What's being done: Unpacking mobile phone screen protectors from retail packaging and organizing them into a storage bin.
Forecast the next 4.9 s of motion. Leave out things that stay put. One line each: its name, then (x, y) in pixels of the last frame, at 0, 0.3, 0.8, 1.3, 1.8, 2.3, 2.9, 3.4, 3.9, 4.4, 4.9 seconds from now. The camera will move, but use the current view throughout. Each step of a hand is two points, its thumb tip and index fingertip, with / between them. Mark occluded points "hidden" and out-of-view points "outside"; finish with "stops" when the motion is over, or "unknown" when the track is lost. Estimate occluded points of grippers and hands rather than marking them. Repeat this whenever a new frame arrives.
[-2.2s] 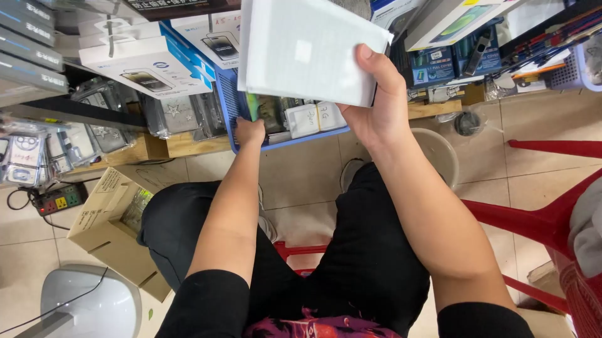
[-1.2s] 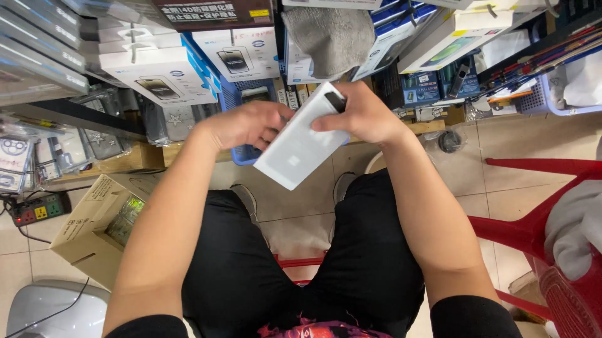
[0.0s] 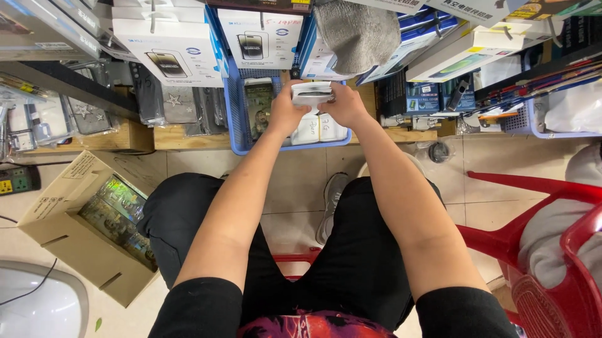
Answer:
stack of white screen protector sleeves: (311, 97) (312, 96) (310, 95) (293, 119) (280, 130) (284, 129) (286, 125) (286, 120) (288, 113) (290, 112) (293, 104)
left hand: (311, 107)/(303, 83) (312, 106)/(302, 84) (308, 100)/(298, 81) (292, 106)/(280, 95) (280, 157)/(299, 118) (271, 140)/(278, 101) (272, 133)/(272, 99) (267, 127)/(267, 93) (265, 120)/(262, 86) (271, 118)/(258, 87) (250, 113)/(249, 83)
right hand: (319, 109)/(325, 95) (314, 111)/(322, 98) (316, 101)/(321, 94) (295, 157)/(293, 146) (283, 173)/(277, 180) (290, 166)/(278, 176) (294, 162)/(280, 175) (299, 158)/(284, 171) (305, 153)/(285, 168) (312, 147)/(290, 163) (318, 141)/(295, 160)

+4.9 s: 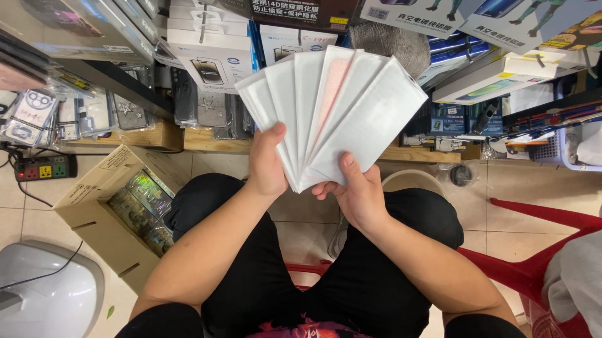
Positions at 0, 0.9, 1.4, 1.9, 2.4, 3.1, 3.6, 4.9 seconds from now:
stack of white screen protector sleeves: (325, 115) (326, 108) (330, 106) (337, 98) (342, 92) (365, 85) (309, 120) (330, 116)
left hand: (285, 120)/(286, 93) (303, 123)/(285, 93) (283, 119)/(285, 93) (278, 119)/(288, 90) (286, 115)/(297, 87) (265, 108)/(283, 80) (313, 119)/(298, 95) (331, 123)/(331, 106)
right hand: (346, 151)/(322, 167) (356, 148)/(330, 159) (358, 146)/(334, 160) (371, 142)/(344, 150) (383, 136)/(353, 144) (387, 138)/(364, 144) (323, 159)/(347, 124) (335, 124)/(338, 112)

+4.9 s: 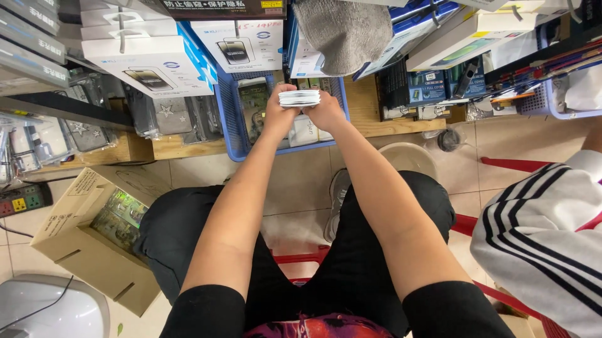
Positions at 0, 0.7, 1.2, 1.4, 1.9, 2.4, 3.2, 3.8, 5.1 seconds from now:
stack of white screen protector sleeves: (299, 100) (289, 104) (287, 98) (288, 85) (287, 74) (283, 77) (281, 101) stops
single white paper sleeve: hidden hidden hidden hidden hidden hidden hidden (247, 145) (304, 212)
left hand: (299, 108)/(296, 90) (284, 106)/(270, 79) (291, 105)/(279, 91) (291, 98)/(276, 79) (293, 88)/(277, 70) (288, 93)/(274, 76) (273, 92)/(259, 90) (224, 108)/(243, 89) (296, 184)/(328, 192)
right hand: (304, 109)/(306, 95) (293, 115)/(295, 102) (295, 102)/(302, 98) (296, 92)/(302, 86) (306, 88)/(312, 81) (302, 91)/(307, 85) (318, 91)/(324, 90) (274, 162)/(273, 161) (340, 179)/(292, 117)

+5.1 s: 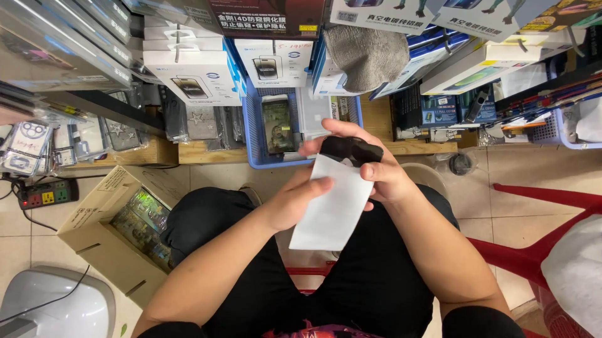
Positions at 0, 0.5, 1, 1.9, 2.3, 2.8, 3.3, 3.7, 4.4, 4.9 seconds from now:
single white paper sleeve: (332, 204) (344, 215) (342, 222) (314, 212) (304, 205) (302, 207) (297, 181) (284, 174) (288, 178) (271, 160)
black glass screen protector with gorilla print: (344, 169) (362, 163) (410, 130) (333, 184) (326, 196) (323, 201) (313, 179) (297, 168) (307, 178) (280, 158)
left hand: (328, 177)/(355, 187) (350, 195)/(374, 206) (347, 203)/(376, 204) (311, 148)/(361, 164) (307, 148)/(357, 174) (307, 155)/(350, 174) (288, 134)/(341, 153) (265, 127)/(309, 126) (285, 143)/(326, 142) (238, 114)/(301, 111)
right hand: (366, 175)/(325, 122) (392, 143)/(353, 116) (485, 88)/(433, 65) (368, 132)/(331, 128) (348, 157)/(325, 147) (343, 157)/(321, 149) (346, 158)/(327, 109) (308, 206)/(284, 155) (326, 170)/(320, 112) (288, 255)/(259, 207)

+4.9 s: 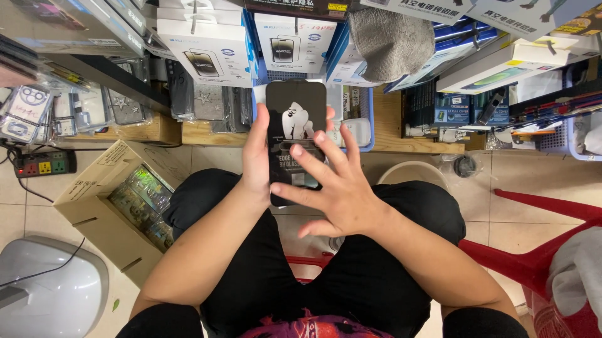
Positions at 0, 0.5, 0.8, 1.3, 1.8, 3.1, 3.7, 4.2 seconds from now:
single white paper sleeve: (287, 146) (295, 159) (306, 167) (285, 144) (305, 170) (308, 171) (316, 177) (307, 165)
black glass screen protector with gorilla print: (297, 144) (311, 157) (322, 170) (294, 141) (323, 170) (322, 169) (332, 175) (321, 162)
left hand: (257, 94)/(323, 97) (281, 117)/(336, 118) (302, 129)/(353, 137) (256, 103)/(318, 105) (301, 130)/(340, 141) (305, 130)/(346, 128) (313, 144)/(356, 138) (293, 119)/(345, 124)
right hand: (299, 244)/(272, 193) (323, 214)/(293, 165) (363, 167)/(338, 117) (293, 248)/(263, 204) (340, 185)/(320, 129) (328, 202)/(304, 148) (346, 172)/(345, 113) (351, 162)/(354, 94)

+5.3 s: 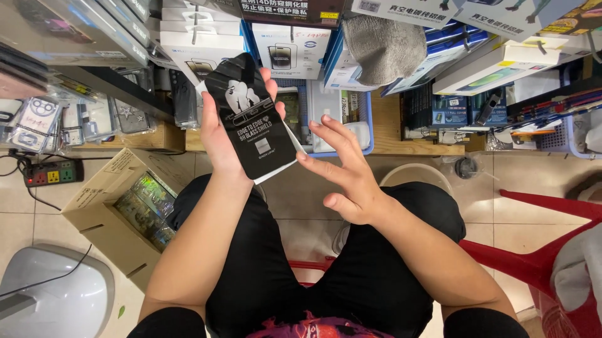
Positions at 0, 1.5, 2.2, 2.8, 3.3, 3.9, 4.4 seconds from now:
single white paper sleeve: (252, 129) (264, 140) (288, 152) (319, 152) (291, 128) (303, 143) (301, 145)
black glass screen protector with gorilla print: (250, 117) (266, 126) (313, 155) (333, 164) (373, 138) (392, 139) (387, 139)
left hand: (210, 90)/(254, 71) (211, 101)/(246, 79) (302, 130)/(303, 91) (354, 190)/(338, 113) (285, 117)/(306, 115) (305, 118)/(303, 127) (305, 117)/(300, 129)
right hand: (327, 208)/(296, 157) (316, 218)/(301, 169) (326, 220)/(298, 178) (359, 163)/(357, 102) (425, 106)/(359, 97) (452, 108)/(394, 121) (453, 102)/(354, 114)

